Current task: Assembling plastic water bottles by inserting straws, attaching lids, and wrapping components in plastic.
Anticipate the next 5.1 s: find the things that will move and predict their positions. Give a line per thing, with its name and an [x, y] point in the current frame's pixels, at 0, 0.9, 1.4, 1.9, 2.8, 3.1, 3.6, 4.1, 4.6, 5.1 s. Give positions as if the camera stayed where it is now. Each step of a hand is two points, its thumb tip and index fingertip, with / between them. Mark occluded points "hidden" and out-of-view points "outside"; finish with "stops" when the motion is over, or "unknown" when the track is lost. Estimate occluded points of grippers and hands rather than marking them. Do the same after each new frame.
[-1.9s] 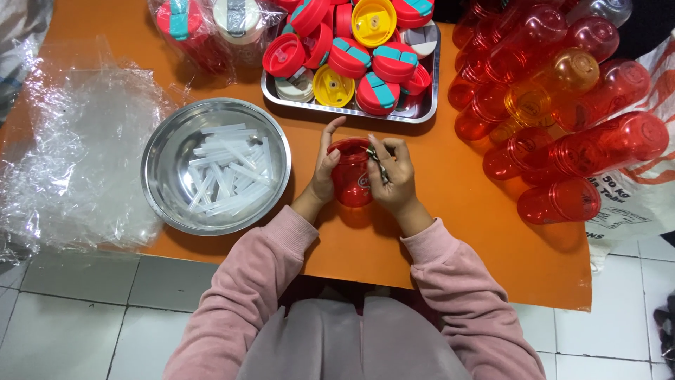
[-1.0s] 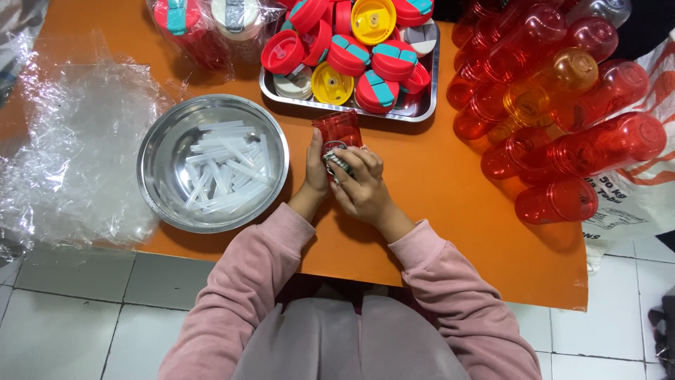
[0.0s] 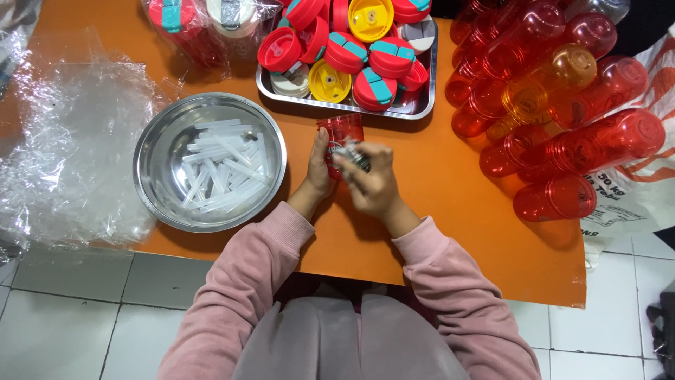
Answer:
red translucent bottle cup: [341, 141] [349, 155] [348, 157] [342, 148] [344, 148] [340, 148] [351, 160] [335, 148] [345, 134] [346, 132]
green and white patterned cloth: [353, 156] [371, 146] [368, 148] [363, 151] [357, 160] [355, 161] [383, 142] [363, 150] [381, 139] [381, 139]
left hand: [322, 128]/[339, 126] [329, 131]/[353, 129] [326, 127]/[359, 127] [317, 122]/[347, 122] [324, 128]/[344, 127] [314, 126]/[343, 125] [326, 128]/[358, 133] [305, 129]/[346, 124] [331, 128]/[354, 122] [327, 124]/[354, 122]
right hand: [343, 174]/[335, 157] [367, 161]/[359, 140] [361, 164]/[355, 143] [358, 167]/[349, 147] [351, 177]/[342, 159] [349, 179]/[339, 159] [380, 149]/[375, 132] [358, 162]/[353, 148] [371, 154]/[371, 135] [375, 147]/[372, 130]

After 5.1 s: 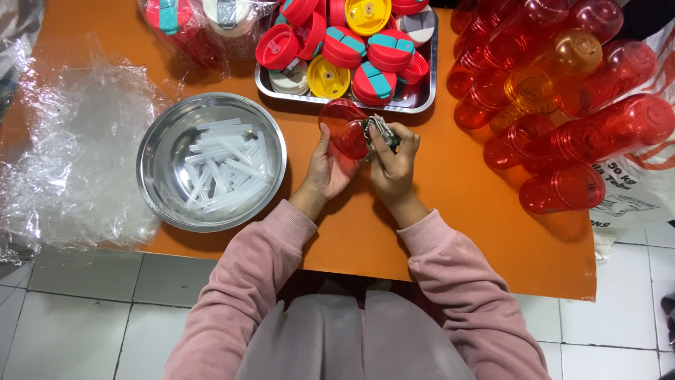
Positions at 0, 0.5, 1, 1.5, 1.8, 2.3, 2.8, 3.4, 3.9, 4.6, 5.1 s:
red translucent bottle cup: [345, 129] [341, 126] [337, 120] [340, 120] [341, 125] [340, 141] [344, 151] [369, 150] [368, 156] stops
green and white patterned cloth: [380, 135] [373, 138] [357, 148] [368, 129] [368, 133] [370, 136] [371, 146] [398, 160] stops
left hand: [326, 121]/[353, 119] [317, 115]/[348, 115] [310, 114]/[343, 115] [327, 113]/[349, 110] [340, 127]/[344, 113] [313, 122]/[340, 119] [324, 141]/[343, 112] [378, 176]/[359, 120] [365, 169]/[346, 121] [254, 162]/[249, 144] [245, 188]/[241, 166]
right hand: [374, 143]/[370, 127] [367, 148]/[360, 132] [353, 158]/[342, 150] [361, 140]/[358, 121] [363, 140]/[355, 123] [366, 138]/[361, 123] [372, 142]/[365, 133] [395, 143]/[393, 137] [417, 123]/[413, 124] [268, 178]/[268, 174] [259, 177]/[257, 165]

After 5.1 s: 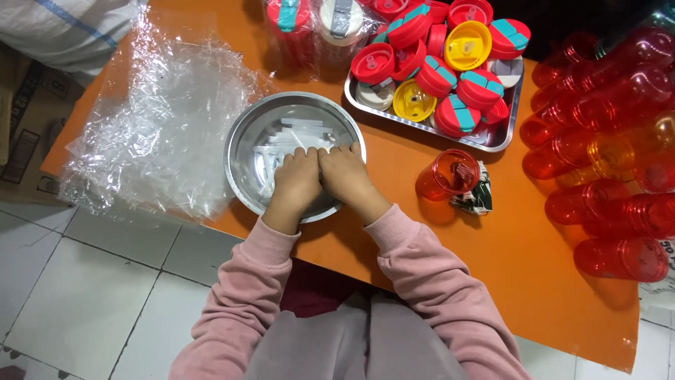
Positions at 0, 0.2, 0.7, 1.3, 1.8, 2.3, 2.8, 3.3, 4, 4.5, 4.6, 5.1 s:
green and white patterned cloth: [477, 192] [477, 192] [477, 192] [477, 192] [473, 186] [515, 186] [477, 146] [498, 144] [496, 143] [470, 147] [487, 141] [466, 152]
clear plastic straw: hidden [323, 167] [371, 137] [470, 121] [452, 121] [452, 132] [454, 135] [462, 146] [460, 144] [449, 135] [448, 147] [445, 138]
left hand: [313, 181]/[313, 160] [320, 184]/[317, 161] [364, 174]/[368, 140] [468, 138]/[472, 120] [445, 134]/[458, 123] [447, 143]/[457, 135] [446, 149]/[457, 131] [461, 167]/[470, 139] [448, 156]/[445, 165] [436, 150]/[434, 159] [441, 152]/[441, 163] [432, 151]/[433, 156]
right hand: [324, 174]/[325, 162] [329, 177]/[326, 163] [369, 159]/[360, 148] [485, 186]/[484, 167] [463, 192]/[468, 171] [521, 170]/[514, 171] [467, 142]/[469, 131] [471, 133]/[481, 126] [476, 131]/[478, 125] [463, 152]/[449, 133] [486, 149]/[472, 123] [467, 159]/[446, 135]

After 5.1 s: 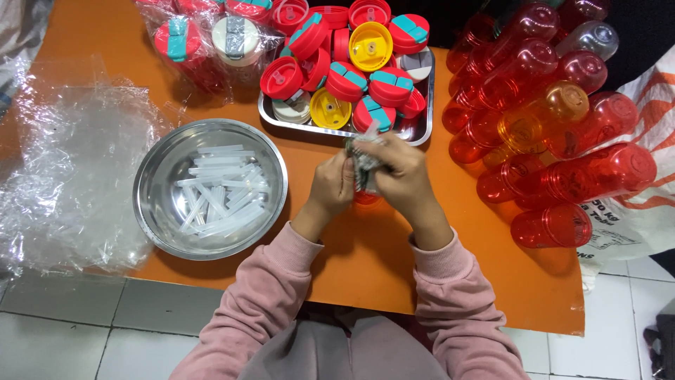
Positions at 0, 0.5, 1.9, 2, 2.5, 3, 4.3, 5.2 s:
green and white patterned cloth: [365, 163] [390, 151] [383, 155] [373, 165] [371, 171] [380, 158] [381, 163] [372, 179]
clear plastic straw: [361, 145] [368, 159] [362, 160] [363, 153] [367, 149] [360, 159] [367, 152] [336, 145]
left hand: [349, 161]/[355, 164] [363, 166]/[369, 162] [350, 164]/[358, 178] [352, 162]/[353, 178] [350, 157]/[355, 170] [350, 160]/[360, 171] [354, 160]/[359, 177] [331, 143]/[345, 142]
right hand: [380, 164]/[351, 145] [395, 144]/[383, 130] [389, 152]/[371, 135] [382, 162]/[361, 147] [382, 169]/[362, 154] [394, 152]/[373, 137] [389, 157]/[369, 143] [377, 170]/[362, 155]

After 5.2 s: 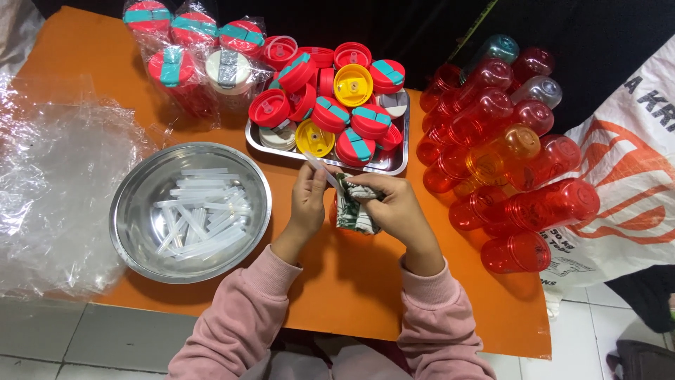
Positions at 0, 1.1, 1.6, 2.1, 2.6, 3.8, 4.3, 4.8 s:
green and white patterned cloth: [356, 204] [361, 191] [378, 193] [369, 192] [365, 199] [361, 194] [357, 196] [371, 197]
clear plastic straw: [323, 171] [346, 177] [350, 181] [340, 173] [331, 174] [342, 188] [358, 171] [350, 187]
left hand: [319, 170]/[331, 169] [338, 185]/[347, 176] [347, 183]/[351, 176] [331, 180]/[336, 169] [314, 177]/[337, 183] [337, 184]/[338, 215] [335, 182]/[343, 200] [344, 189]/[346, 216]
right hand: [360, 196]/[347, 181] [374, 191]/[350, 174] [377, 181]/[370, 167] [379, 191]/[360, 166] [374, 194]/[352, 178] [367, 187]/[349, 173] [359, 193]/[344, 176] [373, 193]/[365, 176]

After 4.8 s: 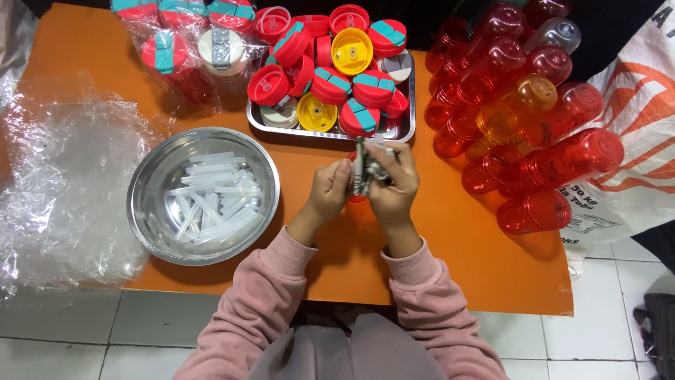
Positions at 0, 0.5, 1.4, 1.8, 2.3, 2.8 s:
green and white patterned cloth: [370, 167] [415, 165] [407, 185] stops
clear plastic straw: [352, 159] [360, 179] [372, 195] stops
left hand: [346, 162]/[350, 189] [346, 161]/[355, 173] [340, 142]/[341, 156] [342, 141]/[341, 143] [343, 140]/[344, 120] [346, 140]/[353, 120]
right hand: [375, 164]/[365, 146] [415, 152]/[415, 144] [402, 181]/[398, 167] [404, 161]/[403, 138] [360, 139]/[378, 109] [364, 130]/[375, 111]

